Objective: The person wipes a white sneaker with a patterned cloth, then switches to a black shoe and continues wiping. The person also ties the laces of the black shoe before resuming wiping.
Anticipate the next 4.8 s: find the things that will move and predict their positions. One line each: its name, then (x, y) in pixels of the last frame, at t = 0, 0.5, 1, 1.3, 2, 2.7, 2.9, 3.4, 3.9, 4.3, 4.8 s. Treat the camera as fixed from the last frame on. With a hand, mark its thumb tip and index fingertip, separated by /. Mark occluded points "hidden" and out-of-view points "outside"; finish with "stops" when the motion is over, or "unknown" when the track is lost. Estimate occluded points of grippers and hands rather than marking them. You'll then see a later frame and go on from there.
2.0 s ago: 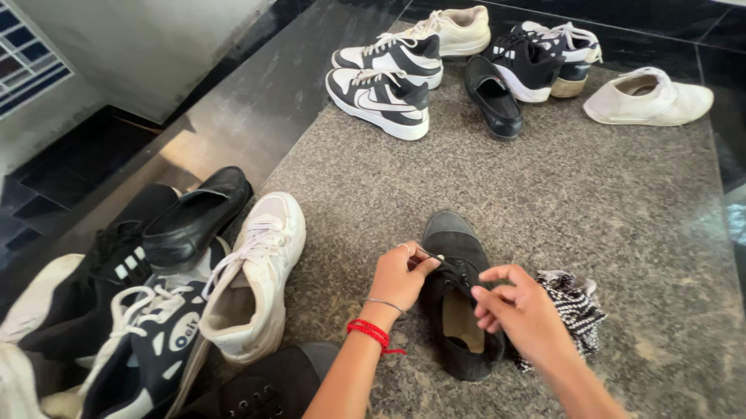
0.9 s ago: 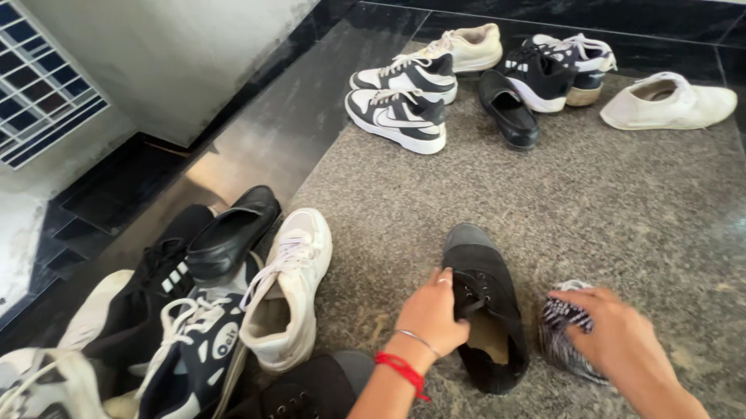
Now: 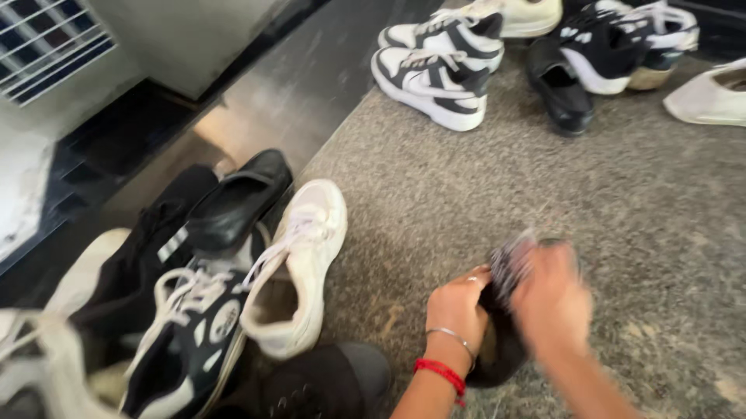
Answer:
black lace-up canvas shoe: (508, 317) (527, 306) (518, 299) (526, 298) (523, 298) (531, 289) (544, 289) (535, 289) (531, 287) (526, 266) (477, 260)
black-and-white patterned cloth: (513, 265) (547, 259) (517, 288) (530, 287) (525, 301) (569, 271) (598, 231) (575, 232) (583, 241) (587, 250) (517, 276)
left hand: (473, 299)/(495, 273) (473, 300)/(494, 273) (471, 293)/(489, 267) (471, 297)/(490, 263) (469, 298)/(488, 267) (534, 323)/(535, 312) (541, 332)/(562, 301) (536, 326)/(555, 299) (510, 310)/(539, 288) (478, 284)/(502, 250) (435, 262)/(441, 233)
right hand: (525, 278)/(528, 254) (563, 261)/(558, 228) (544, 290)/(539, 266) (537, 313)/(527, 280) (534, 332)/(525, 296) (565, 266)/(575, 242) (624, 215)/(647, 207) (596, 221)/(611, 213) (598, 237)/(614, 226) (595, 253)/(599, 238) (525, 251)/(530, 247)

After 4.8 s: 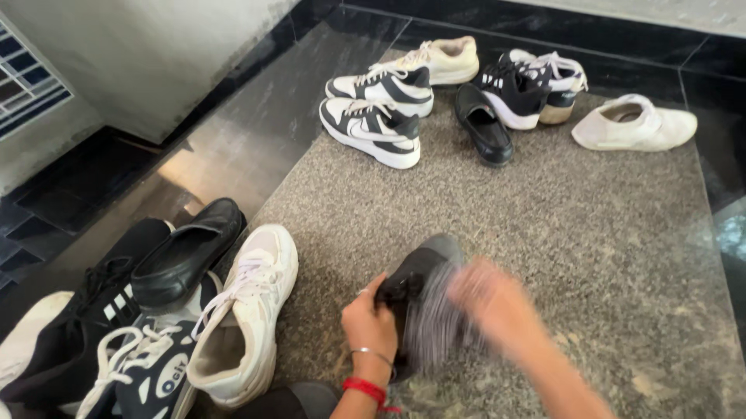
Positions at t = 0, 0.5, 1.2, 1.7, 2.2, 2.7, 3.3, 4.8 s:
black lace-up canvas shoe: (415, 298) (432, 310) (442, 318) (460, 321) (459, 319) (453, 315) (470, 274) (363, 315)
black-and-white patterned cloth: (443, 314) (440, 357) (468, 406) (474, 317) (456, 312) (473, 350) (558, 279) (468, 294)
left hand: (377, 302)/(382, 274) (390, 311)/(392, 284) (450, 322)/(438, 340) (450, 305)/(464, 341) (435, 308)/(453, 324) (431, 286)/(441, 326) (463, 231)/(471, 238) (389, 270)/(369, 275)
right hand: (452, 289)/(459, 284) (446, 351)/(445, 339) (504, 366)/(506, 366) (461, 260)/(474, 258) (462, 307)/(469, 293) (462, 322)/(467, 313) (587, 230)/(569, 226) (497, 278)/(484, 276)

